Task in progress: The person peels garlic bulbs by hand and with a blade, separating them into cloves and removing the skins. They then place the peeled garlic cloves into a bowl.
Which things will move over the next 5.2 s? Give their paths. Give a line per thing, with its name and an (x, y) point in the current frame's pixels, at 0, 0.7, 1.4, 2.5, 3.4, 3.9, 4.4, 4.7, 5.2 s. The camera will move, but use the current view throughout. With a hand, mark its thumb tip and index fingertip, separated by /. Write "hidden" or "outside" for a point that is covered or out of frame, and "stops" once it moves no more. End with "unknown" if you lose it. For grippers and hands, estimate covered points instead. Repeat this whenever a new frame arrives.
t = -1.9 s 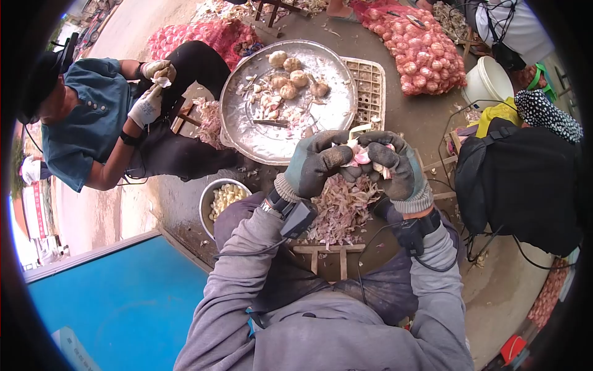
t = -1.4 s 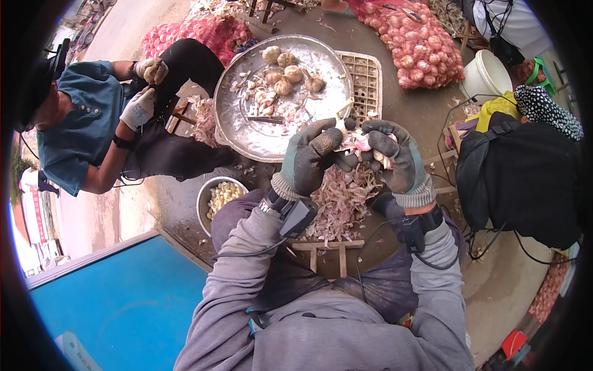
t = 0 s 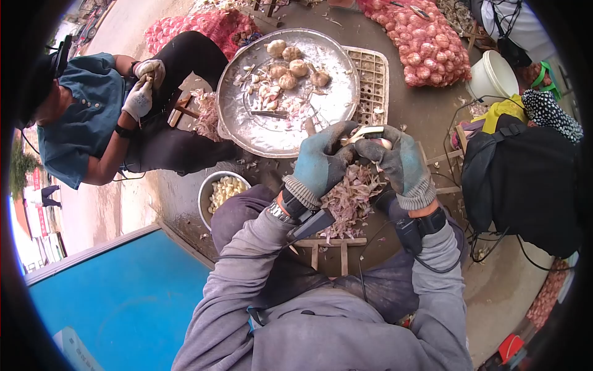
bunch of garlic cloves: (371, 141) (369, 159) (374, 150) (372, 143) (327, 214) (304, 265) (314, 268) (316, 271) (304, 272)
left hand: (355, 150)/(355, 131) (349, 148)/(353, 131) (356, 151)/(362, 140) (333, 130)/(345, 126) (316, 194)/(323, 180) (315, 269)/(308, 241) (329, 271)/(325, 242) (309, 264)/(314, 242) (297, 267)/(316, 243)
right hand: (361, 142)/(357, 132) (379, 145)/(360, 144) (378, 133)/(364, 133) (381, 126)/(363, 129) (348, 199)/(334, 171) (318, 276)/(311, 232) (297, 285)/(297, 253) (301, 285)/(298, 246) (334, 283)/(330, 272)

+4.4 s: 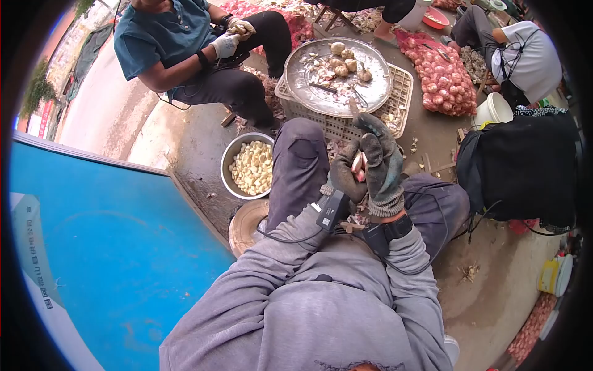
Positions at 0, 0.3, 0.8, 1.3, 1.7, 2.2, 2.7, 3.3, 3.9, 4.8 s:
bunch of garlic cloves: (359, 164) (359, 170) (352, 164) (356, 177) (356, 179) hidden hidden (354, 179) (348, 174) hidden
single garlic clove: hidden hidden hidden (369, 163) (389, 166) (367, 181) (369, 184) (377, 177) (373, 174) (352, 187)
left hand: (374, 161)/(371, 144) (359, 154)/(362, 143) (352, 150)/(365, 142) (372, 183)/(373, 157) (353, 157)/(371, 159) (357, 164)/(371, 164) (346, 156)/(362, 155) (351, 159)/(365, 160) (341, 153)/(357, 156) (349, 157)/(361, 164)
right hand: (362, 141)/(364, 120) (367, 138)/(362, 123) (383, 159)/(379, 153) (378, 166)/(374, 153) (397, 169)/(389, 167) (370, 189)/(374, 180) (371, 193)/(374, 184) (384, 180)/(377, 175) (379, 177)/(373, 170) (356, 195)/(356, 185)

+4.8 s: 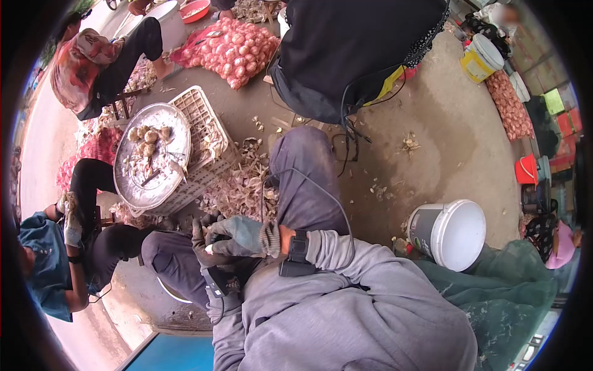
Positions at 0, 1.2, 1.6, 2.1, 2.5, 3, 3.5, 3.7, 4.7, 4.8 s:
bunch of garlic cloves: hidden (213, 244) (201, 239) (173, 239) (122, 212) (116, 190) (133, 184) (141, 182) (152, 173) (152, 173)
small flat metal blade: (173, 155) (173, 155) (173, 155) (173, 155) (173, 155) (165, 148) (134, 135) (145, 136) (163, 131) (162, 130)
single garlic clove: (209, 249) (218, 212) (216, 214) (177, 216) (125, 193) (119, 173) (138, 166) (146, 165) (160, 158) (159, 158)
left hand: (192, 224)/(205, 218) (201, 231)/(207, 214) (206, 227)/(208, 216) (177, 222)/(175, 215) (126, 197)/(129, 190) (115, 174)/(123, 172) (137, 170)/(140, 166) (147, 170)/(147, 165) (161, 163)/(160, 158) (161, 163)/(160, 159)
right hand: (217, 251)/(212, 242) (222, 209)/(217, 210) (217, 215)/(213, 213) (184, 214)/(182, 216) (166, 153)/(169, 154) (171, 155)/(174, 148) (134, 142)/(139, 145) (142, 146)/(146, 144) (159, 139)/(161, 140) (159, 136)/(161, 140)

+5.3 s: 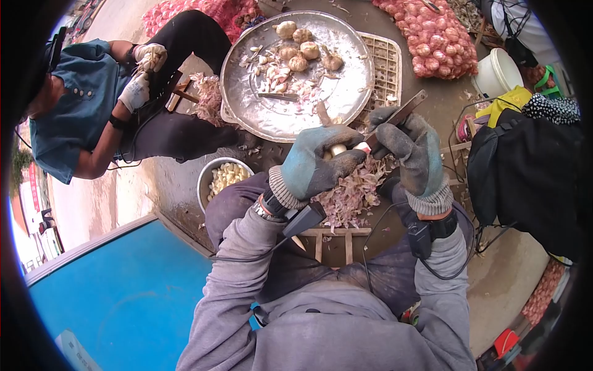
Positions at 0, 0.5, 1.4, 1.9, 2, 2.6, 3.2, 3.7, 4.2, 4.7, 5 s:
bunch of garlic cloves: (336, 150) (333, 140) (334, 137) (342, 143) (341, 143) (340, 144) (339, 147) (328, 138) (336, 145) (332, 146) (334, 137)
single garlic clove: (362, 147) (362, 132) (364, 133) (365, 130) (365, 133) (360, 132) (359, 135) (358, 132) (364, 140) (364, 144) (366, 134)
left hand: (363, 157)/(359, 145) (363, 144)/(361, 135) (364, 148)/(361, 135) (367, 141)/(368, 128) (364, 141)/(366, 127) (360, 139)/(360, 129) (355, 143)/(352, 132) (353, 134)/(356, 129) (355, 144)/(359, 135) (358, 143)/(365, 135) (356, 131)/(361, 125)
right hand: (385, 128)/(375, 118) (389, 122)/(379, 113) (396, 122)/(381, 115) (392, 120)/(383, 112) (391, 122)/(382, 114) (384, 123)/(380, 110) (382, 124)/(375, 114) (379, 132)/(370, 123) (392, 126)/(382, 115) (397, 128)/(381, 121) (397, 123)/(384, 113)

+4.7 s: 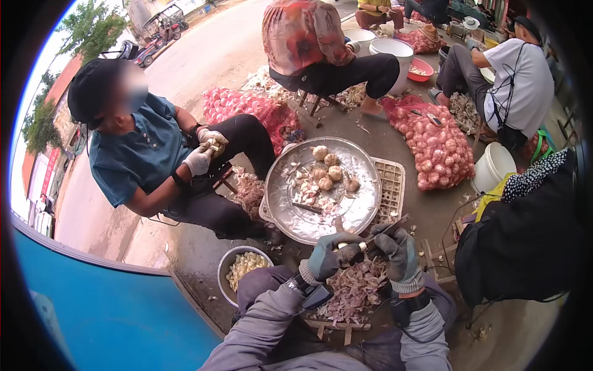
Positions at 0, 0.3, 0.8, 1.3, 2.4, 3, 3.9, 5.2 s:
bunch of garlic cloves: (342, 247) (344, 241) (344, 245) (341, 250) (343, 255) (345, 257) (229, 262) (352, 250)
small flat metal blade: (388, 232) (390, 228) (384, 230) (396, 224) (384, 231) (386, 231) (362, 252) (381, 242)
single garlic clove: (362, 246) (365, 240) (361, 239) (355, 236) (357, 235) (343, 240) (232, 247) hidden
left hand: (358, 245)/(364, 241) (358, 238)/(363, 234) (360, 244)/(363, 236) (352, 236)/(360, 234) (349, 237)/(360, 236) (356, 241)/(361, 238) (227, 249)/(232, 247) (348, 224)/(362, 237)
right hand: (383, 235)/(375, 231) (383, 233)/(378, 227) (382, 232)/(373, 229) (393, 228)/(386, 223) (377, 234)/(373, 229) (384, 234)/(375, 230) (355, 261)/(354, 256) (366, 246)/(367, 230)

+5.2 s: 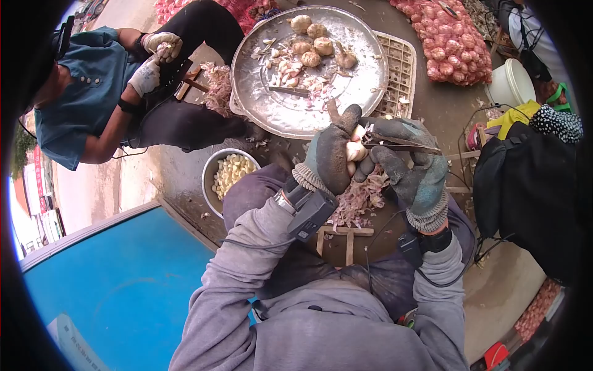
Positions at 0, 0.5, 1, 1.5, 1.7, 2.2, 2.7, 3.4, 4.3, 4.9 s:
small flat metal blade: (404, 144) (418, 133) (420, 119) (422, 121) (424, 124) (416, 125) (435, 120) (421, 122) (421, 126) (410, 132)
single garlic clove: (359, 133) (368, 133) (380, 127) (382, 137) (376, 133) (376, 133) (376, 129) (380, 132) (390, 138) (396, 143)
left hand: (348, 111)/(371, 131) (364, 136)/(375, 136) (377, 141)/(382, 118) (383, 150)/(389, 124) (373, 144)/(375, 120) (374, 146)/(374, 121) (379, 138)/(378, 117) (380, 146)/(381, 117) (379, 151)/(388, 124) (400, 166)/(399, 138)
right hand: (379, 149)/(381, 123) (393, 136)/(398, 117) (415, 120)/(404, 111) (413, 123)/(404, 116) (407, 129)/(407, 115) (405, 126)/(398, 114) (430, 119)/(416, 112) (412, 123)/(401, 113) (419, 126)/(404, 121) (425, 130)/(413, 120)

